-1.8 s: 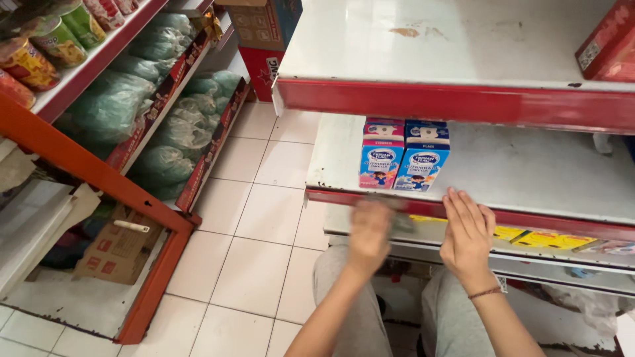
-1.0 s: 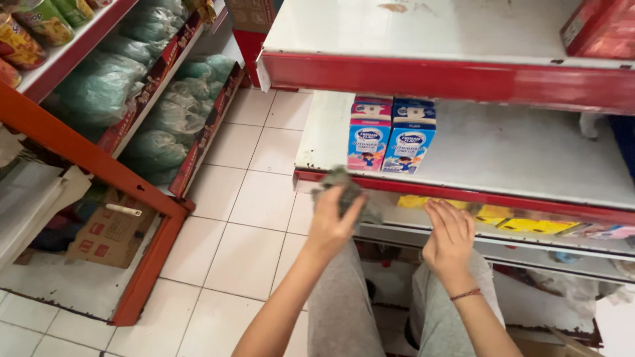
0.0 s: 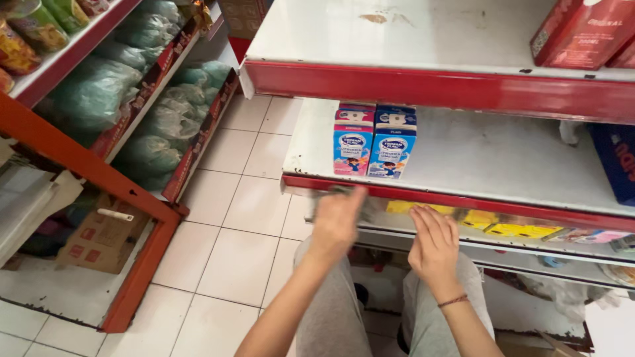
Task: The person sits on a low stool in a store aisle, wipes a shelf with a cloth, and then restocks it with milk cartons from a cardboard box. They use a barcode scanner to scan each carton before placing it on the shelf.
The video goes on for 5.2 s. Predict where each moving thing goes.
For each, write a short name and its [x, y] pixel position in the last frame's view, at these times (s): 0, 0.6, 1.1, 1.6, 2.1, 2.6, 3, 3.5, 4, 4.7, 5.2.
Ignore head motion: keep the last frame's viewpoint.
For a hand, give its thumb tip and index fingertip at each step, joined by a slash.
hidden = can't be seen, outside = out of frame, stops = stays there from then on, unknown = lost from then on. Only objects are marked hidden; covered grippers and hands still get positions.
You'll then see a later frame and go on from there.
crumpled green checked cloth: [339, 203] [375, 198] [335, 205] [379, 211] [503, 226] outside outside outside outside outside outside
left hand: [351, 213]/[359, 188] [394, 216]/[402, 199] [345, 212]/[353, 195] [394, 220]/[404, 204] [532, 237]/[544, 230] outside outside outside outside outside outside
right hand: [420, 232]/[414, 210] [421, 230]/[417, 210] [418, 232]/[412, 211] [467, 242]/[492, 224] [577, 280]/[603, 271] outside outside outside outside outside outside

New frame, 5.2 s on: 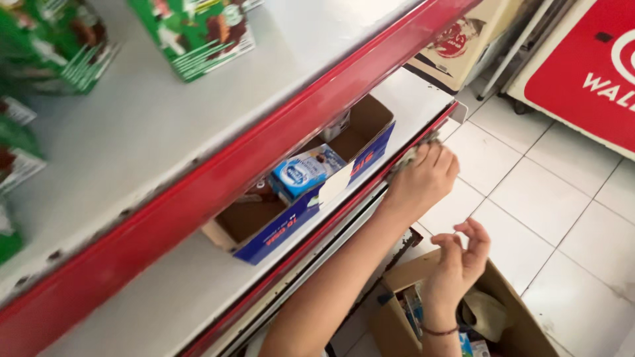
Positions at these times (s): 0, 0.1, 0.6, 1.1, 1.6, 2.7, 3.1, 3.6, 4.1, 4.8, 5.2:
crumpled green checked cloth: [415, 156] [402, 164] [332, 193] [229, 260] [122, 346] [143, 353] outside [230, 297] [292, 238] outside outside
left hand: [444, 164]/[446, 152] [426, 180]/[428, 167] [336, 248]/[339, 229] outside outside outside outside outside [253, 356]/[267, 340] outside outside
right hand: [446, 238]/[469, 220] [429, 242]/[447, 222] [333, 270]/[333, 255] outside/[182, 345] outside outside outside outside outside outside outside

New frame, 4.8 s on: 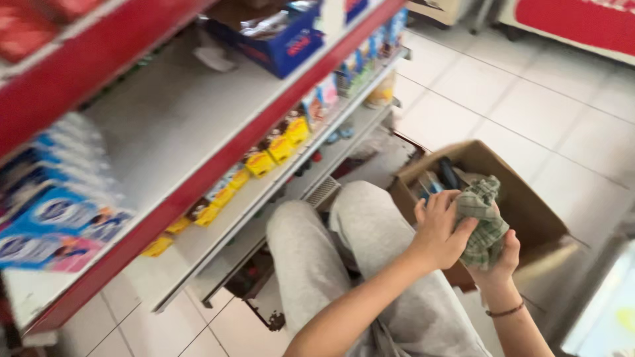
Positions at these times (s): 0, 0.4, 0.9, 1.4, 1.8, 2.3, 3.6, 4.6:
crumpled green checked cloth: [480, 224] [496, 273] [514, 268] [487, 248] [486, 265] stops
folded olive-brown cloth: [481, 198] [481, 198] [481, 198] [481, 198] [481, 198] [481, 198] [502, 217] [436, 185]
left hand: [477, 223]/[470, 200] [483, 251]/[470, 235] [443, 208]/[439, 202] [432, 203]/[434, 196] [445, 183]/[456, 176] [449, 188]/[460, 182] [509, 225]/[522, 182] [458, 176]/[440, 150]
right hand: [513, 229]/[480, 197] [508, 265]/[519, 249] [513, 253]/[540, 247] [480, 240]/[495, 226] [458, 226]/[463, 211] [474, 222]/[472, 209] [540, 242]/[558, 235] [480, 280]/[487, 279]

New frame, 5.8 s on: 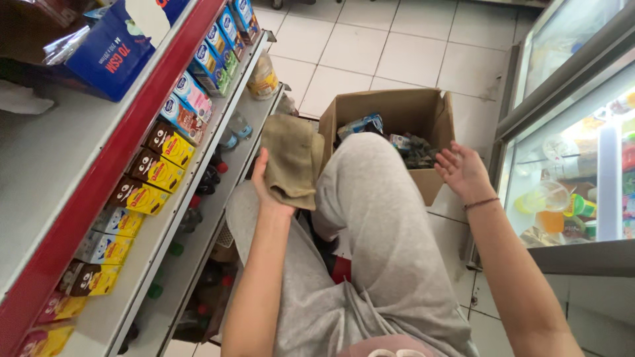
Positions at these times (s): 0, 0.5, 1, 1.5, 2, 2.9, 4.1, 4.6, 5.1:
folded olive-brown cloth: [292, 159] [305, 168] [323, 193] [337, 145] [341, 126] [359, 122] [451, 172] [405, 225] [447, 208]
blue and brown chocolate milk carton: hidden hidden hidden hidden hidden [394, 165] [480, 156] [518, 191] [484, 197]
left hand: [264, 149]/[283, 134] [283, 157]/[299, 146] [308, 178]/[320, 175] [340, 131]/[340, 127] [340, 107]/[344, 104] [358, 99]/[362, 98] [448, 182]/[466, 146] [402, 204]/[415, 191] [434, 225]/[460, 193]
right hand: [456, 147]/[451, 145] [504, 120]/[499, 114] [441, 147]/[439, 142] [400, 116]/[400, 112] [385, 159]/[405, 162] [380, 160]/[394, 167] [473, 164]/[484, 145] [583, 181]/[532, 146] [509, 208]/[487, 189]

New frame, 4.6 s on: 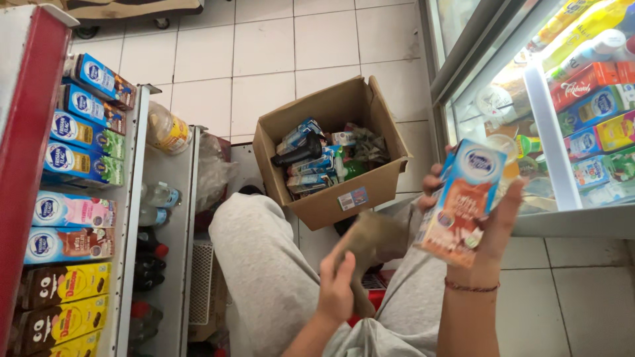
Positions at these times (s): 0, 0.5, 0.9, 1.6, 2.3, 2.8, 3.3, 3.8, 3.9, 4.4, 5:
crumpled green checked cloth: [369, 146] [369, 146] [369, 146] [369, 146] [369, 146] [369, 146] [375, 123] [403, 126] [397, 111] [395, 212] [358, 232]
folded olive-brown cloth: [369, 253] [401, 228] [350, 237] [378, 177] [336, 179] [316, 180] stops
blue and brown chocolate milk carton: [460, 203] [432, 212] [415, 214] [399, 194] [445, 120] [429, 130] [419, 137] [409, 138] [413, 141] [396, 171] [379, 259]
left hand: [356, 251]/[363, 227] [394, 277]/[405, 233] [333, 239]/[340, 217] [391, 175]/[374, 134] [337, 164]/[335, 153] [379, 140]/[373, 117] [370, 128]/[369, 121] [405, 154]/[407, 104] [401, 137]/[396, 88] [391, 233]/[399, 192] [362, 244]/[374, 209]
right hand: [516, 177]/[456, 150] [459, 218]/[431, 201] [447, 190]/[387, 176] [404, 187]/[397, 168] [463, 112]/[436, 106] [436, 122]/[427, 122] [422, 129]/[415, 129] [433, 131]/[411, 132] [429, 135]/[411, 134] [421, 155]/[388, 157] [376, 253]/[365, 224]

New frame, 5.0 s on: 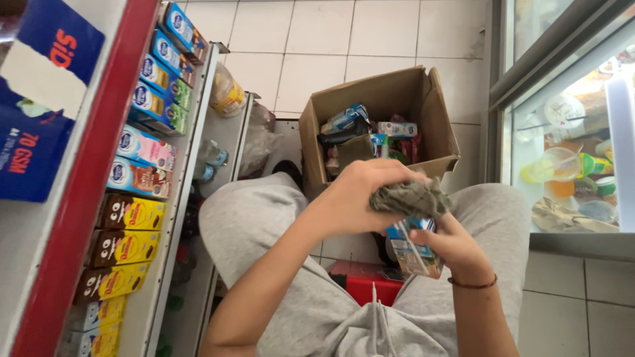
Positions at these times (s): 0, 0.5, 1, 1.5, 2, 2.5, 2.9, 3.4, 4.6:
crumpled green checked cloth: [409, 198] [403, 234] [370, 191] [426, 219] [395, 205] [475, 206] [394, 171] [403, 69] hidden
blue and brown chocolate milk carton: [413, 238] [422, 194] [439, 223] [432, 189] [471, 204] [492, 187] [493, 148] [442, 102] [344, 139]
black handheld barcode scanner: [344, 134] [344, 134] [344, 134] [344, 134] [344, 134] [344, 134] [344, 134] [348, 124] [280, 204]
left hand: [405, 215]/[427, 181] [402, 248]/[411, 206] [386, 202]/[379, 186] [422, 229]/[430, 188] [407, 211]/[405, 194] [475, 233]/[490, 187] [405, 186]/[384, 162] [354, 134]/[347, 109] [276, 246]/[278, 213]
right hand: [411, 231]/[403, 201] [434, 194]/[419, 176] [458, 203]/[419, 191] [437, 198]/[428, 182] [488, 199]/[467, 181] [512, 200]/[480, 161] [528, 140]/[492, 113] [458, 87]/[435, 91] [355, 141]/[347, 120]

